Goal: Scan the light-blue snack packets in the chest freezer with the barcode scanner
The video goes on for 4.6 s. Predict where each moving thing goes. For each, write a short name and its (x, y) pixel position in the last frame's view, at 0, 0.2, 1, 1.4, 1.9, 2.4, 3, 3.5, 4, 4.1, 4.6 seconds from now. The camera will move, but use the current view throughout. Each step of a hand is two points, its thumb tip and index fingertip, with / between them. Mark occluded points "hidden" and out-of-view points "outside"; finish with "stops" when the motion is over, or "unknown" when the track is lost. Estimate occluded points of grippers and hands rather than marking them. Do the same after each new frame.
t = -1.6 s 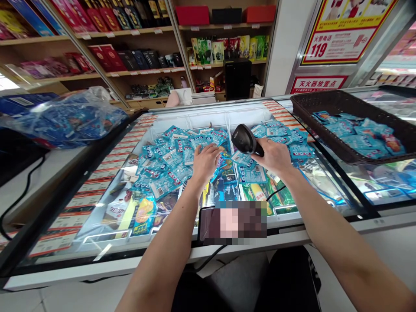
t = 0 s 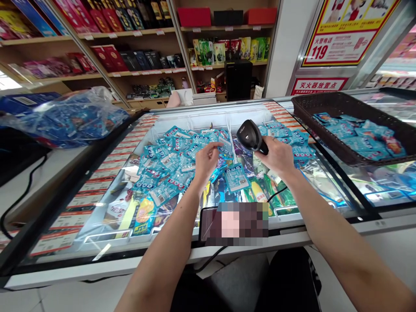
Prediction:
black barcode scanner: (252, 137) (246, 143) (239, 152) (239, 151) (244, 144) (245, 144) (245, 144) (242, 147) stops
light-blue snack packet: (224, 149) (222, 144) (219, 142) (219, 142) (196, 142) hidden hidden hidden hidden hidden hidden
light-blue snack packet: (236, 178) (236, 178) (236, 178) (236, 178) (236, 178) (236, 178) (231, 170) (217, 145) stops
left hand: (216, 148)/(223, 145) (220, 148)/(219, 146) (216, 148)/(213, 140) (217, 149)/(214, 140) (195, 146)/(190, 137) (223, 155)/(222, 148) (232, 161)/(224, 152) (216, 146)/(209, 142) stops
right hand: (256, 150)/(260, 141) (253, 155)/(255, 145) (248, 161)/(249, 150) (248, 162)/(249, 151) (251, 157)/(253, 146) (252, 156)/(254, 146) (253, 155)/(254, 145) (250, 160)/(251, 149) stops

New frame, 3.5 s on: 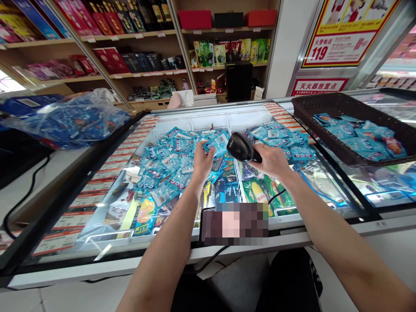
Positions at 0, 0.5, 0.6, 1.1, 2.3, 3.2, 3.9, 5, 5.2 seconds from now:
black barcode scanner: (242, 148) (240, 150) (240, 150) (241, 149) (258, 135) (341, 114) (338, 118) (270, 124) (269, 124)
bunch of light-blue snack packets: (283, 140) (283, 140) (283, 140) (283, 140) (283, 140) (293, 136) (273, 155) (255, 167) (255, 167)
left hand: (216, 147)/(209, 143) (218, 147)/(211, 143) (218, 147)/(211, 143) (216, 148)/(210, 143) (220, 158)/(223, 151) (307, 140)/(301, 120) (292, 159)/(285, 140) (237, 146)/(232, 138) (251, 154)/(248, 140)
right hand: (251, 160)/(251, 150) (250, 162)/(250, 151) (250, 162)/(249, 151) (250, 161)/(250, 151) (264, 148)/(267, 141) (337, 125)/(328, 132) (333, 128)/(326, 136) (269, 136)/(271, 139) (268, 136)/(271, 138)

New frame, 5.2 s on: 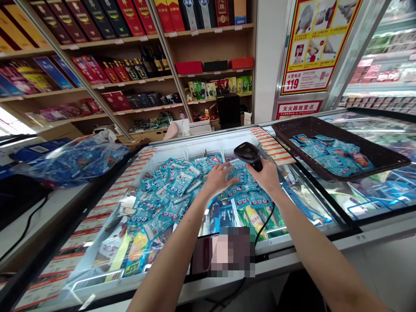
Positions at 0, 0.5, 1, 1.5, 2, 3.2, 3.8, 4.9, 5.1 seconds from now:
black barcode scanner: (248, 154) (250, 155) (229, 171) (222, 183) (221, 185) (232, 166) (224, 176) (221, 186) (221, 186)
light-blue snack packet: hidden (226, 170) (198, 175) (198, 176) (199, 176) hidden hidden hidden hidden
light-blue snack packet: hidden hidden hidden hidden hidden (216, 192) (199, 176) stops
left hand: (238, 181)/(235, 168) (232, 171)/(228, 168) (198, 177)/(192, 172) (197, 177)/(192, 172) (197, 177)/(193, 173) (220, 196)/(214, 184) (198, 178)/(193, 172) (196, 177)/(192, 176) (197, 178)/(192, 176)
right hand: (249, 165)/(253, 165) (250, 166)/(255, 166) (237, 182)/(239, 175) (232, 192)/(231, 183) (231, 194)/(230, 185) (236, 178)/(240, 170) (232, 187)/(234, 178) (231, 195)/(230, 184) (231, 195)/(229, 184)

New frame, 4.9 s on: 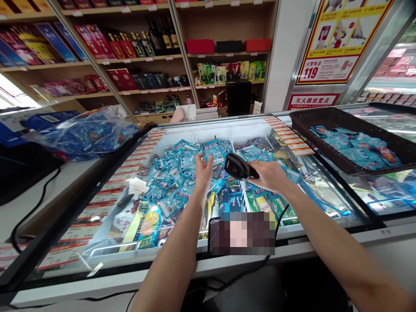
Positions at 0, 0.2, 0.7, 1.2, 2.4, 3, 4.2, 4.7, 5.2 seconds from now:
black barcode scanner: (239, 167) (239, 167) (244, 160) (252, 152) (253, 150) (247, 158) (247, 158) (257, 149) (261, 146)
light-blue snack packet: (213, 156) (213, 155) (200, 148) hidden hidden hidden hidden hidden hidden
light-blue snack packet: hidden hidden hidden hidden (228, 162) (225, 156) (226, 155) (187, 151) (188, 156)
left hand: (214, 156)/(208, 155) (214, 157)/(207, 156) (202, 153)/(193, 148) (209, 159)/(202, 148) (226, 160)/(226, 159) (224, 160)/(220, 155) (223, 159)/(220, 155) (186, 154)/(177, 150) (229, 161)/(227, 154)
right hand: (250, 177)/(248, 166) (250, 177)/(248, 166) (253, 171)/(254, 161) (259, 163)/(262, 156) (258, 162)/(262, 156) (255, 168)/(256, 159) (255, 168)/(257, 160) (262, 160)/(267, 155) (264, 157)/(270, 153)

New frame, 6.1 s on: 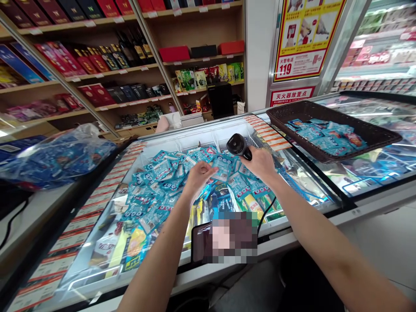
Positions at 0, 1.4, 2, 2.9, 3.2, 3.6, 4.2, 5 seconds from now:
black barcode scanner: (239, 146) (222, 167) (229, 156) (234, 152) (234, 153) (233, 153) (224, 166) (222, 167)
light-blue snack packet: (222, 169) (197, 161) (164, 160) (162, 163) hidden hidden hidden hidden
light-blue snack packet: hidden hidden hidden hidden (225, 176) (214, 170) (206, 168) (204, 167)
left hand: (219, 170)/(212, 171) (200, 167)/(194, 170) (167, 164)/(160, 163) (206, 172)/(203, 174) (228, 184)/(221, 184) (213, 170)/(208, 167) (203, 167)/(201, 164) (200, 168)/(199, 164)
right hand: (241, 156)/(248, 153) (232, 176)/(232, 166) (235, 167)/(238, 159) (239, 162)/(245, 157) (238, 162)/(244, 156) (238, 163)/(243, 157) (234, 174)/(233, 163) (232, 176)/(231, 165)

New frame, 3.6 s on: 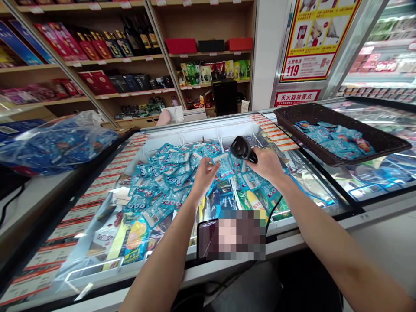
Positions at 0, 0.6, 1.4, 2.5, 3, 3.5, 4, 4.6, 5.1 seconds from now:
black barcode scanner: (242, 150) (233, 162) (231, 163) (231, 163) (230, 164) (238, 152) (251, 144) (257, 141) (254, 144)
light-blue snack packet: (223, 166) (215, 163) (213, 161) (212, 160) (211, 158) (195, 151) (179, 159) stops
left hand: (222, 165)/(216, 162) (212, 162)/(209, 159) (209, 162)/(208, 158) (207, 162)/(207, 158) (206, 162)/(205, 158) (189, 157)/(186, 151) (177, 159)/(169, 153) (230, 177)/(234, 163) (237, 182)/(242, 173)
right hand: (247, 160)/(252, 154) (243, 171)/(242, 160) (242, 172)/(240, 162) (240, 173)/(240, 163) (241, 174)/(239, 163) (245, 164)/(248, 156) (252, 154)/(260, 151) (257, 150)/(265, 148) (255, 153)/(263, 149)

